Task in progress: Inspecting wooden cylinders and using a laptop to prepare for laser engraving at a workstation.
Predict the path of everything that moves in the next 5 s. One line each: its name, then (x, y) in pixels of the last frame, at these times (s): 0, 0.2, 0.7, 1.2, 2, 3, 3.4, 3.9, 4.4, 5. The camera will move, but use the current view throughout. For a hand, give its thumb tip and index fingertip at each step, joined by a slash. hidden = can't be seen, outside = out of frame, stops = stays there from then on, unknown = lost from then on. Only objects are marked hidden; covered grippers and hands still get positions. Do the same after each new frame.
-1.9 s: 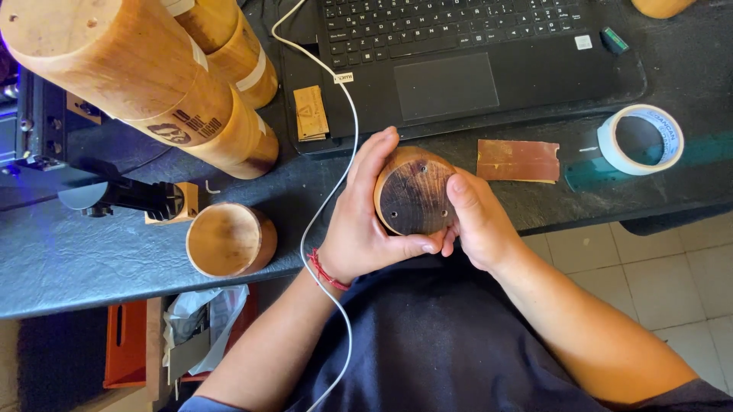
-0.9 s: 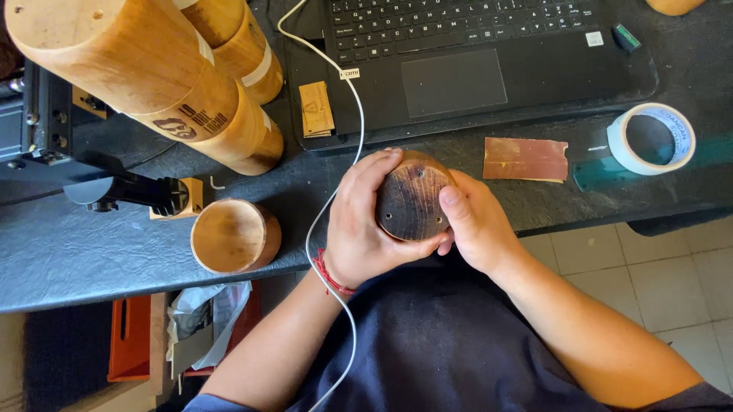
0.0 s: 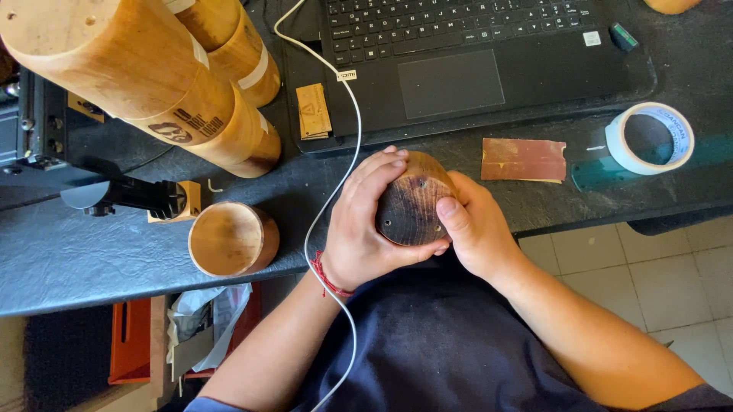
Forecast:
dark-stained wooden cup: (415, 199) (422, 182) (423, 213) (448, 305) (444, 327) (447, 320) (457, 281) (457, 191) (464, 207) (461, 207)
left hand: (447, 247)/(402, 165) (435, 230)/(409, 171) (440, 254)/(416, 194) (423, 275)/(442, 262) (429, 307)/(425, 318) (434, 306)/(427, 314) (456, 303)/(450, 298) (478, 240)/(473, 221) (472, 251)/(463, 204) (470, 239)/(462, 184)
right hand: (442, 205)/(427, 202) (413, 230)/(441, 195) (469, 224)/(453, 191) (468, 295)/(482, 291) (446, 274)/(476, 303) (451, 269)/(482, 298) (493, 265)/(468, 266) outside outside outside

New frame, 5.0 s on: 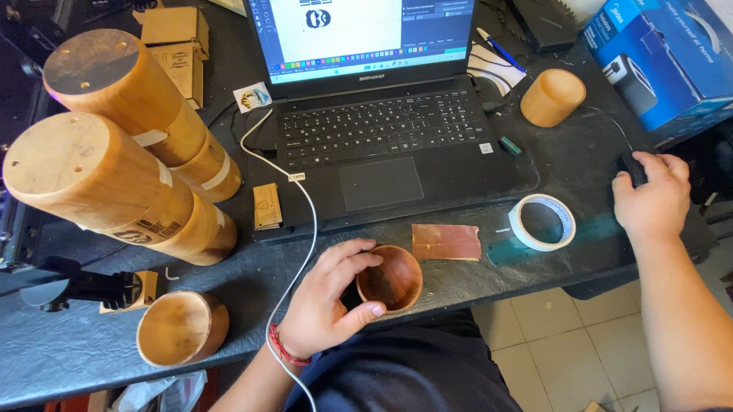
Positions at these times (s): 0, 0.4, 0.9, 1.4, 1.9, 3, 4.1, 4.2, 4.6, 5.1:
black computer mouse: (634, 172) (630, 169) (627, 166) (629, 168) (633, 167) (581, 147) stops
left hand: (382, 308)/(379, 260) (374, 302)/(377, 258) (347, 279)/(362, 245) (370, 182)/(366, 146) (321, 113)/(291, 87) (340, 154)/(321, 124) (321, 157)/(299, 109) (314, 157)/(291, 102) (326, 158)/(311, 104) (333, 159)/(325, 139)
right hand: (625, 174)/(639, 154) (616, 171)/(635, 151) (617, 170)/(633, 149) (620, 171)/(632, 151) (622, 172)/(635, 151) (403, 133)/(415, 99) (388, 141)/(398, 115) (388, 142)/(398, 118) (386, 146)/(394, 126) (373, 143)/(384, 119)

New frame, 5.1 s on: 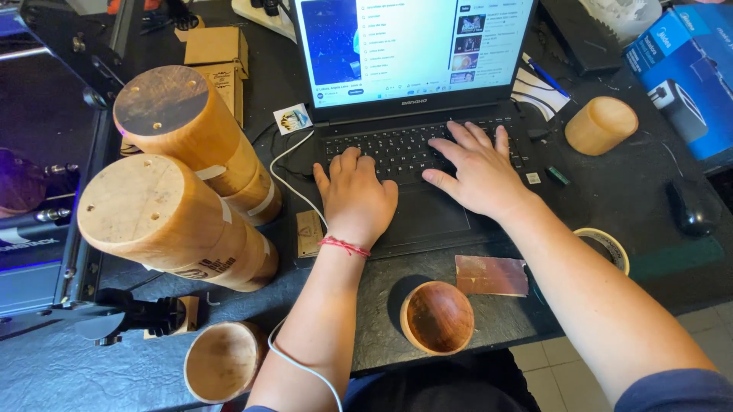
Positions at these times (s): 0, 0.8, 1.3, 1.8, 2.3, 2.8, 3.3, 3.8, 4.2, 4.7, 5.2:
left hand: (381, 187)/(372, 165) (375, 179)/(373, 160) (376, 178)/(368, 153) (371, 181)/(368, 154) (376, 181)/(368, 154) (410, 174)/(387, 151) (410, 170)/(382, 146) (407, 174)/(378, 149) (405, 179)/(381, 153) (396, 185)/(377, 160) (389, 185)/(380, 155)
right hand: (424, 172)/(433, 146) (419, 176)/(429, 144) (420, 186)/(420, 174) (428, 172)/(414, 155) (426, 179)/(415, 172) (662, 155)/(668, 150) (671, 202)/(691, 176) (670, 205)/(686, 182) (675, 194)/(693, 174) (414, 186)/(418, 152) (422, 184)/(423, 160)

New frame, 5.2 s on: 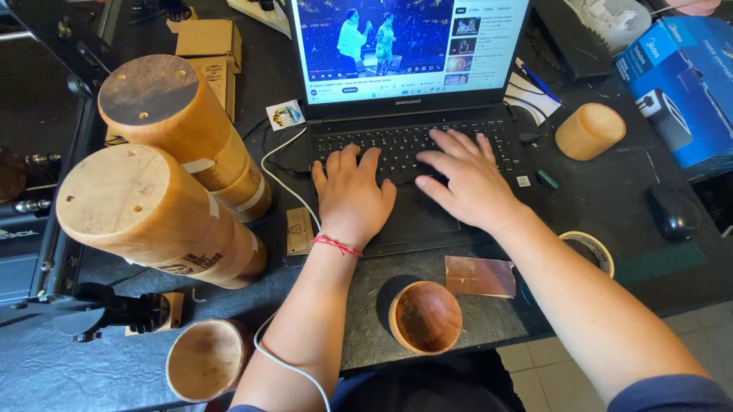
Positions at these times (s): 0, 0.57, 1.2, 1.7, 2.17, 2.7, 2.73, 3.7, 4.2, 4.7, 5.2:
black computer mouse: (673, 212) (673, 212) (673, 212) (686, 205) (725, 209) outside outside (701, 211) (707, 211) (721, 212) (713, 213)
left hand: (384, 184)/(375, 153) (385, 184)/(378, 153) (394, 182)/(385, 149) (402, 183)/(388, 150) (414, 188)/(399, 153) (381, 186)/(376, 153) (377, 185)/(372, 153) (410, 186)/(395, 151) stops
right hand: (416, 183)/(419, 159) (499, 159)/(477, 102) (679, 187)/(680, 174) (657, 209)/(674, 185) (656, 215)/(675, 192) (637, 209)/(658, 186) (639, 208)/(659, 185) (658, 210)/(668, 191) (660, 211)/(668, 188) (666, 211)/(679, 192) (660, 210)/(671, 189)

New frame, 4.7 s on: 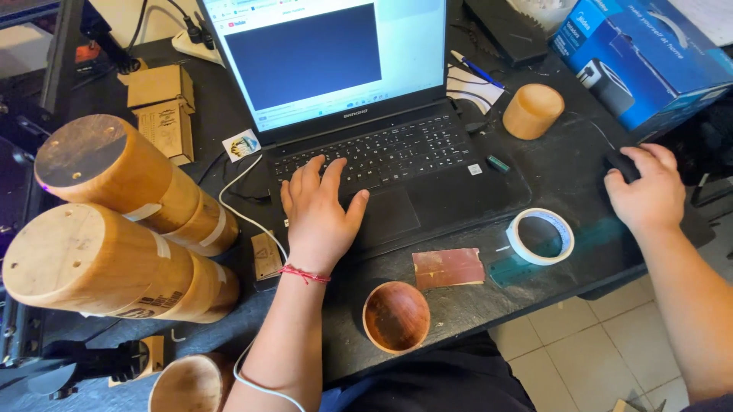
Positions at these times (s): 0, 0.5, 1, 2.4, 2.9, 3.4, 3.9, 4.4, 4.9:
left hand: (363, 192)/(343, 162) (363, 193)/(342, 162) (361, 192)/(342, 162) (363, 193)/(343, 161) (363, 192)/(343, 161) (363, 191)/(344, 161) (367, 189)/(355, 160) (364, 188)/(359, 167) (365, 188)/(359, 168)

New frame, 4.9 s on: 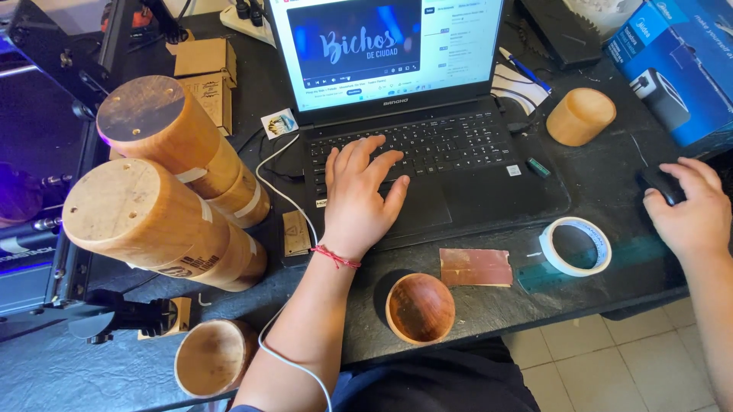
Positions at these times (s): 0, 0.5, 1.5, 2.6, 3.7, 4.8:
left hand: (403, 177)/(399, 157) (403, 179)/(400, 158) (404, 178)/(400, 158) (432, 201)/(432, 178) (348, 395)/(357, 387) (336, 383)/(329, 356)
right hand: (654, 193)/(665, 168) (654, 192)/(665, 169) (652, 193)/(660, 171) (656, 191)/(664, 171) (669, 188)/(674, 172) (651, 184)/(665, 164)

